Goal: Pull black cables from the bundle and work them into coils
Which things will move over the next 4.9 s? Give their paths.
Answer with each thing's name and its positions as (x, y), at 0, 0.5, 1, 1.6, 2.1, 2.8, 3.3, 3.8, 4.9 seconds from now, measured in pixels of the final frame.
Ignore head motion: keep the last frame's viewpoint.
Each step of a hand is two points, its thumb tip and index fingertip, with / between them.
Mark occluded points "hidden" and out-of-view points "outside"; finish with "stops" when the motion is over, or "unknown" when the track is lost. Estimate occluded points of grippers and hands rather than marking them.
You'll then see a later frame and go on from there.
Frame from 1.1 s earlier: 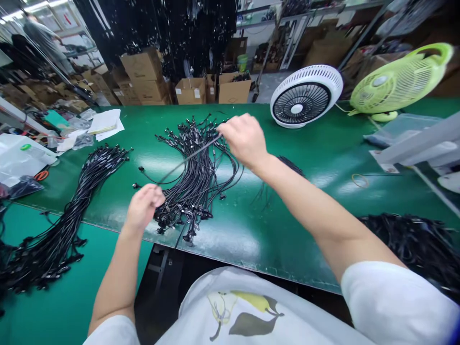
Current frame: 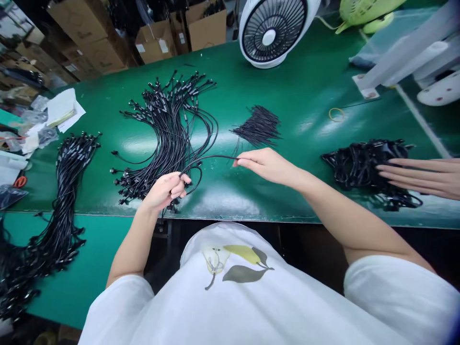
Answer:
black cable: (198, 161) (198, 157) (194, 160) (224, 189) (214, 187) (221, 198) (232, 203) (236, 203) (226, 184)
left hand: (178, 175)/(186, 181) (181, 165)/(190, 167) (176, 162)/(185, 164) (215, 186)/(215, 198) (202, 181)/(209, 193) (231, 219)/(220, 213) (236, 207)/(238, 215) (238, 204)/(240, 212) (230, 186)/(227, 197)
right hand: (239, 160)/(235, 167) (245, 160)/(237, 160) (240, 188)/(240, 189) (229, 172)/(229, 184) (229, 176)/(222, 181) (222, 183)/(218, 187) (232, 172)/(224, 184) (228, 169)/(229, 175) (275, 136)/(278, 136)

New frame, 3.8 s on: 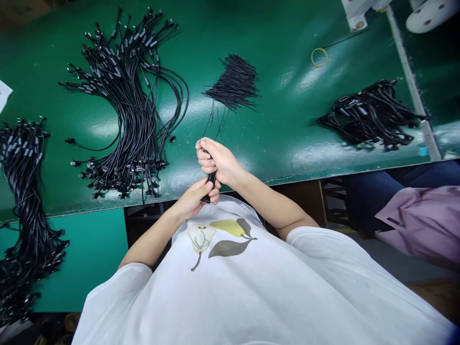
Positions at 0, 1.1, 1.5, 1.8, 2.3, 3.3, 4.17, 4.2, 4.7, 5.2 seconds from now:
black cable: (211, 178) (201, 159) (198, 159) (211, 157) (206, 150) (236, 175) (199, 171) (199, 171) (206, 168) (202, 154)
black twist tie: hidden (254, 86) (256, 102) (229, 139) hidden hidden (200, 173) (199, 174) (206, 169) hidden
left hand: (213, 179)/(217, 187) (204, 161)/(204, 172) (198, 158)/(202, 165) (211, 161)/(213, 161) (204, 168)/(203, 165) (237, 185)/(227, 187) (197, 161)/(205, 160) (193, 158)/(203, 159) (205, 166)/(209, 159) (206, 156)/(203, 147)
right hand: (199, 142)/(201, 148) (250, 95)/(254, 93) (261, 103)/(265, 101) (237, 138)/(233, 142) (205, 170)/(199, 169) (221, 185)/(224, 189) (203, 174)/(206, 180) (203, 173)/(207, 180) (207, 168)/(211, 177) (208, 165)/(207, 154)

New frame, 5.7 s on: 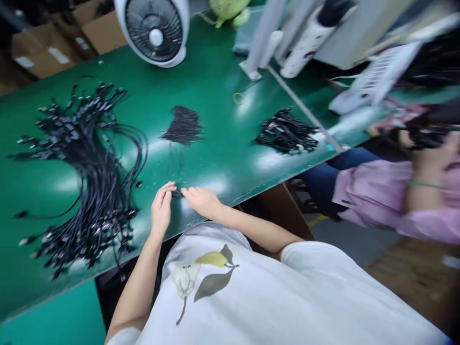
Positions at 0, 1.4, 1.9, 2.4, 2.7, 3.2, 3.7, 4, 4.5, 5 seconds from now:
black cable: hidden (66, 208) (119, 157) (170, 169) (154, 213) (160, 202) (128, 193) (123, 188) (133, 200) (160, 207)
left hand: (172, 191)/(175, 187) (72, 250)/(78, 247) (58, 259)/(72, 257) (114, 239)/(125, 244) (153, 223)/(161, 214) (138, 225)/(152, 225) (95, 223)/(105, 225) (108, 218)/(110, 209) (124, 210)/(135, 203) (149, 213)/(158, 222)
right hand: (187, 198)/(184, 192) (41, 170)/(57, 170) unknown

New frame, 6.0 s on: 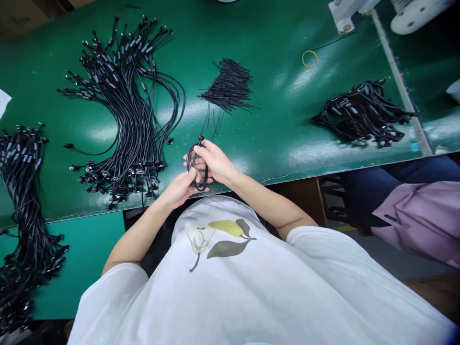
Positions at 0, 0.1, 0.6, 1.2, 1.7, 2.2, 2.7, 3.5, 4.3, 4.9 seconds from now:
black cable: (198, 166) (197, 164) (197, 165) (191, 159) (188, 158) (193, 160) (205, 162) (199, 154) (197, 151) (202, 147)
left hand: (197, 167)/(198, 182) (199, 167)/(198, 181) (205, 188)/(202, 180) (204, 179)/(203, 166) (203, 174)/(201, 167) unknown
right hand: (191, 145)/(196, 148) (188, 146)/(194, 147) (186, 150)/(192, 149) (184, 166)/(188, 138) (191, 160)/(184, 136) (179, 158)/(184, 145) (192, 136)/(196, 142) (193, 147)/(192, 126) (201, 142)/(192, 135) (198, 133)/(197, 124)

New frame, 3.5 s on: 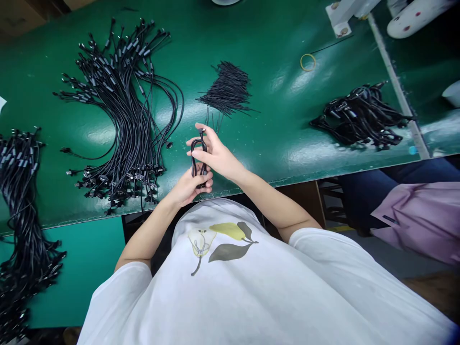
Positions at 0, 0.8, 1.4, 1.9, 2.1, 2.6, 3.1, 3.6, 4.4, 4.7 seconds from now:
black cable: (199, 160) (196, 157) (202, 153) (202, 169) (207, 176) (212, 178) (207, 172) (191, 151) (192, 161) (193, 171)
black twist tie: hidden hidden hidden hidden hidden hidden hidden (254, 112) (190, 168) hidden
left hand: (213, 179)/(209, 172) (207, 177)/(209, 164) (214, 165)/(206, 170) (204, 169)/(200, 181) (209, 179)/(208, 185) (215, 175)/(214, 185) (207, 176)/(209, 178) (192, 154)/(193, 162) (193, 166)/(196, 161) (196, 174)/(196, 182)
right hand: (192, 153)/(191, 131) (200, 147)/(192, 141) (198, 139)/(197, 130) (205, 171)/(201, 170) (209, 175)/(214, 174) (218, 176)/(218, 176) (214, 173)/(214, 175) (263, 113)/(263, 113) (204, 172)/(201, 175) (197, 179)/(196, 179)

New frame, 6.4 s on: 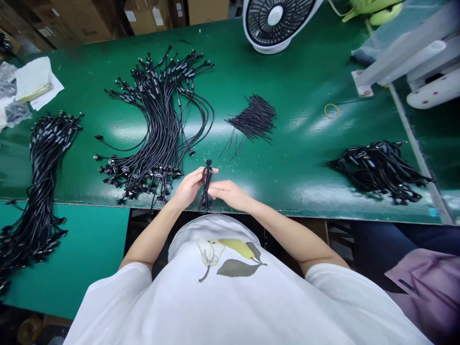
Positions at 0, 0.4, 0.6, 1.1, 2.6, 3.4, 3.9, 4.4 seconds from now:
black cable: (207, 184) (210, 184) (213, 179) (208, 171) (406, 151) hidden hidden hidden
black cable: hidden hidden hidden hidden hidden (153, 151) (119, 133) (193, 108)
left hand: (206, 175)/(217, 179) (210, 183)/(215, 181) (215, 187)/(217, 180) (211, 172)/(209, 162) (184, 167)/(182, 161) (148, 157)/(153, 159) (99, 175)/(106, 172) (130, 182)/(136, 185)
right hand: (208, 189)/(217, 198) (213, 182)/(220, 191) (215, 182)/(225, 191) (217, 183)/(214, 168) (420, 144)/(393, 154) (161, 148)/(155, 142) (106, 86)/(114, 98) (272, 94)/(282, 90)

